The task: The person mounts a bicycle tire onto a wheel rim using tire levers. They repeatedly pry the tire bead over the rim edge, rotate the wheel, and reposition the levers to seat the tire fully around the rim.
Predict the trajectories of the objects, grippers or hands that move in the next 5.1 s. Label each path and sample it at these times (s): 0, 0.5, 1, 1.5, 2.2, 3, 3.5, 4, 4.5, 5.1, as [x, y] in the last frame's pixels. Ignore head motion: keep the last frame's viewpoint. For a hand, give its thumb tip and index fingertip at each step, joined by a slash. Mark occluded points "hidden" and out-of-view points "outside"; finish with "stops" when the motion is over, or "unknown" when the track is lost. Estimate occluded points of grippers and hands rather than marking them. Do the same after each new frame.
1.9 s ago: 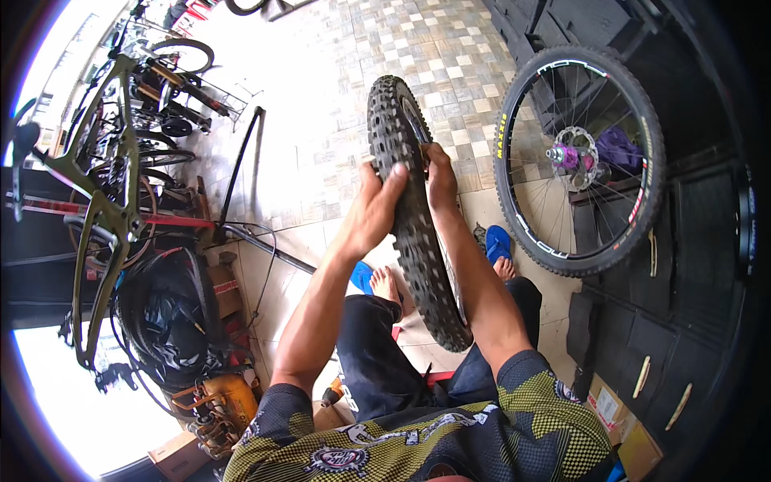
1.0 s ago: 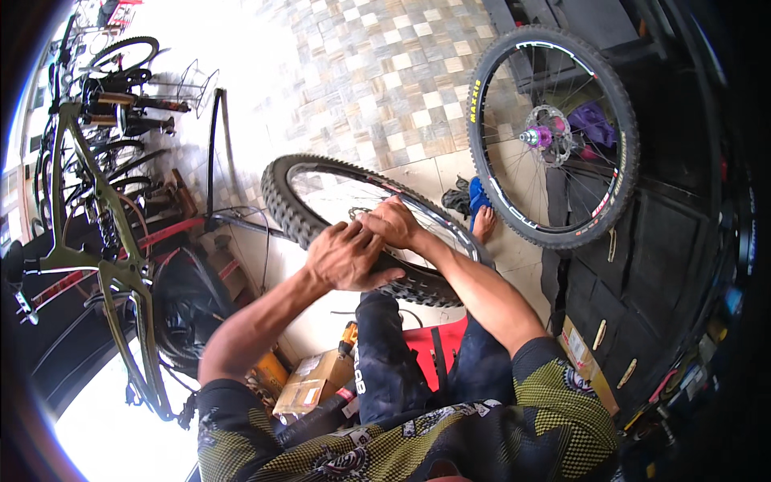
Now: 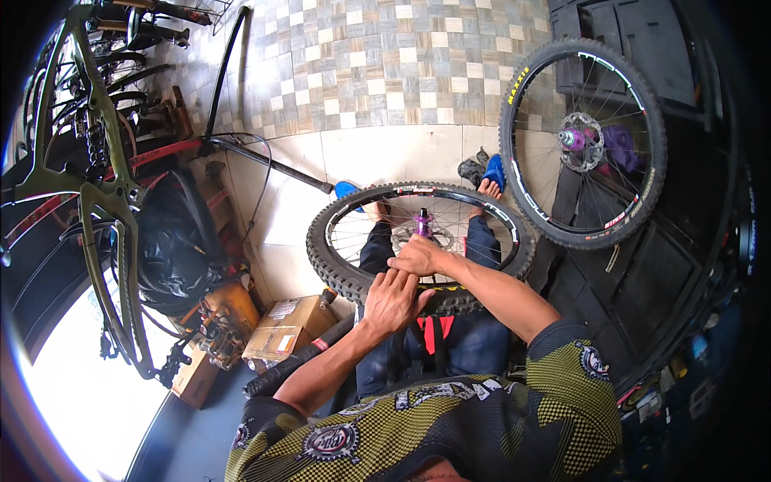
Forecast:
bicycle wheel with knobby black tire and purple hub: [422, 243] [424, 240] [423, 239] [426, 239] [425, 236] [428, 238] [428, 235] [427, 238] [424, 235] [425, 227]
left hand: [432, 294]/[414, 281] [431, 281]/[420, 276] [422, 260]/[408, 276] [424, 264]/[415, 272] [425, 258]/[413, 268] [435, 243]/[423, 253] [428, 252]/[412, 265] [421, 254]/[409, 267] [420, 247]/[407, 257] [425, 230]/[412, 240]
right hand: [389, 264]/[409, 268] [384, 259]/[401, 266] [382, 252]/[379, 251] [385, 245]/[383, 247] [411, 241]/[413, 236] [436, 257]/[443, 267] [436, 245]/[443, 257] [430, 248]/[442, 268] [427, 247]/[436, 261] [426, 232]/[437, 244]

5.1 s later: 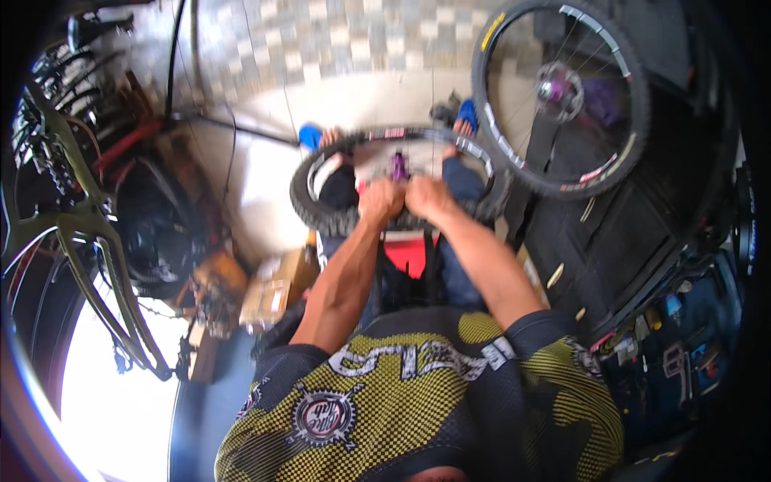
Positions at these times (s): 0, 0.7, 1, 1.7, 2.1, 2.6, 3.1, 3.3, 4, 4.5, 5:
bicycle wheel with knobby black tire and purple hub: [400, 178] [402, 188] [404, 188] [407, 194] [408, 194] [407, 195] [402, 195] [402, 194] [402, 185] [404, 192] [405, 194]
left hand: [400, 182]/[388, 192] [396, 198]/[385, 213] [399, 204]/[387, 216] [409, 219]/[389, 228] [404, 216]/[389, 228] [405, 220]/[396, 234] [404, 218]/[397, 233] [403, 216]/[395, 231] [404, 204]/[396, 219] [400, 205]/[391, 220] [400, 207]/[388, 223]
right hand: [401, 184]/[412, 194] [412, 208]/[420, 217] [405, 205]/[415, 214] [415, 203]/[423, 208] [414, 208]/[425, 208] [413, 215]/[430, 212] [411, 218]/[424, 232] [407, 214]/[422, 228] [406, 204]/[419, 216] [409, 208]/[427, 212] [411, 213]/[423, 224]

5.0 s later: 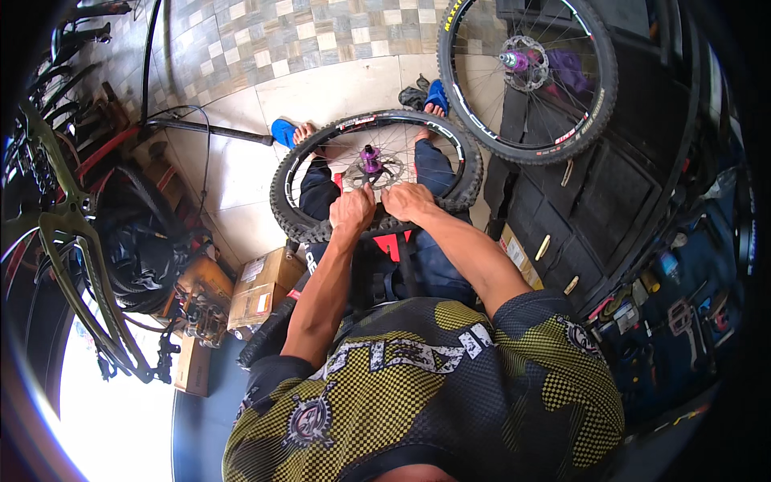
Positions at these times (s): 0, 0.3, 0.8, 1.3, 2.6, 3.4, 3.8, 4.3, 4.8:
left hand: [370, 185]/[361, 205] [367, 192]/[357, 206] [370, 193]/[358, 206] [362, 186]/[357, 206] [391, 228]/[379, 215] [379, 192]/[367, 214] [380, 184]/[371, 204] [375, 174]/[365, 195] [367, 183]/[361, 203]
right hand: [383, 191]/[397, 203] [382, 190]/[395, 201] [374, 192]/[391, 201] [391, 208]/[400, 203] [396, 221]/[405, 207] [385, 201]/[393, 207] [391, 198]/[396, 203] [381, 188]/[390, 193] [380, 190]/[398, 203]

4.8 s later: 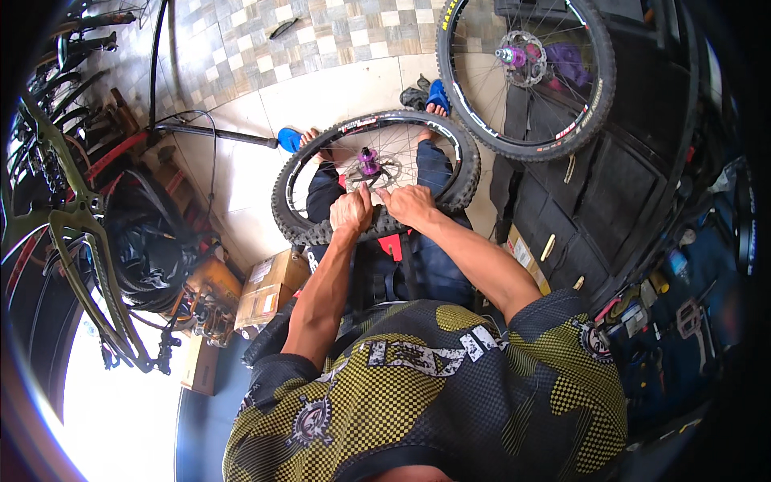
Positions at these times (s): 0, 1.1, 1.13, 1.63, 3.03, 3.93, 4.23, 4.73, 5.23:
bicycle wheel with knobby black tire and purple hub: [375, 175] [380, 177] [379, 174] [377, 176] [372, 176] [370, 168] [367, 167] [361, 161] [366, 167]
left hand: [365, 185]/[360, 205] [385, 177]/[375, 195] [384, 174]/[374, 193] [373, 179]/[371, 197] [372, 225]/[368, 213] [377, 180]/[369, 196] [368, 170]/[363, 195] [356, 195]/[357, 207] [353, 205]/[357, 223]
right hand: [378, 191]/[397, 204] [391, 182]/[401, 189] [389, 178]/[401, 186] [382, 188]/[393, 193] [362, 198]/[381, 212] [386, 194]/[393, 199] [375, 185]/[386, 191] [383, 221]/[396, 197] [389, 242]/[401, 225]

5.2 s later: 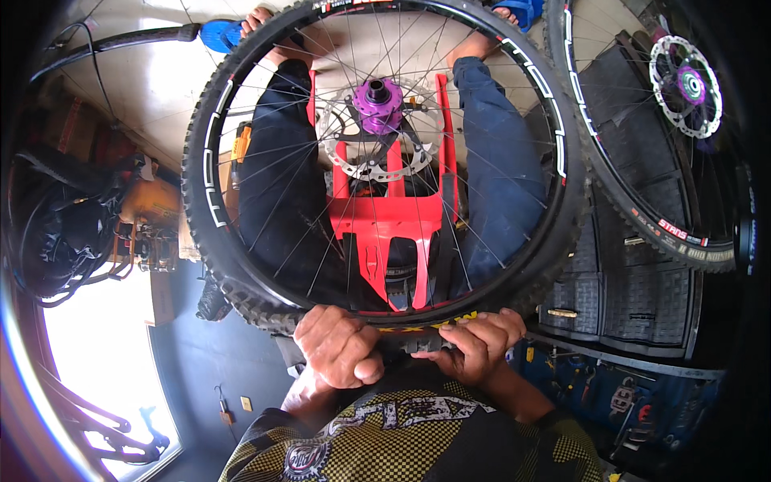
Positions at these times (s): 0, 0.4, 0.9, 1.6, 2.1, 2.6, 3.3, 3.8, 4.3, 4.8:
bicycle wheel with knobby black tire and purple hub: [384, 151] [383, 141] [380, 152] [387, 194] [393, 188] [393, 199] [391, 185] [390, 159] [394, 161] [387, 193]
left hand: [378, 353]/[371, 331] [373, 371]/[371, 334] [378, 315]/[369, 317] [405, 261]/[381, 239] [395, 238]/[383, 210] [401, 259]/[394, 232] [400, 258]/[375, 234] [404, 200]/[379, 209] [411, 183]/[382, 185] [386, 219]/[367, 219]
right hand: [419, 356]/[444, 331] [424, 371]/[453, 346] [433, 342]/[454, 308] [418, 266]/[440, 243] [423, 267]/[441, 235] [431, 268]/[441, 240] [394, 214]/[415, 204] [419, 210]/[424, 201] [418, 198]/[423, 189] [397, 233]/[413, 221]

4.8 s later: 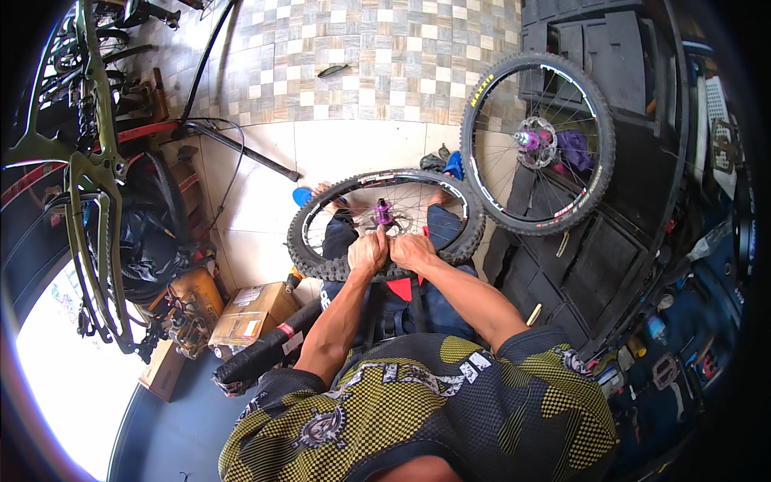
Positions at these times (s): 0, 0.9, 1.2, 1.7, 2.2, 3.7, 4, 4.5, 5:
bicycle wheel with knobby black tire and purple hub: [385, 225] [376, 226] [379, 226] [382, 225] [383, 216] [383, 200] [383, 205] [362, 194] [311, 180]
left hand: [384, 227]/[378, 248] [380, 229]/[369, 245] [385, 253]/[381, 253] [390, 265]/[382, 248] [387, 247]/[380, 230] [386, 216]/[374, 204] [389, 240]/[375, 227] [358, 222]/[354, 205] [280, 211]/[259, 216]
right hand: [391, 245]/[400, 252] [384, 246]/[388, 249] [384, 242]/[394, 249] [397, 251]/[402, 244] [400, 244]/[407, 228] [388, 209]/[400, 200] [379, 219]/[395, 219] [365, 233]/[377, 212] [313, 225]/[317, 210]

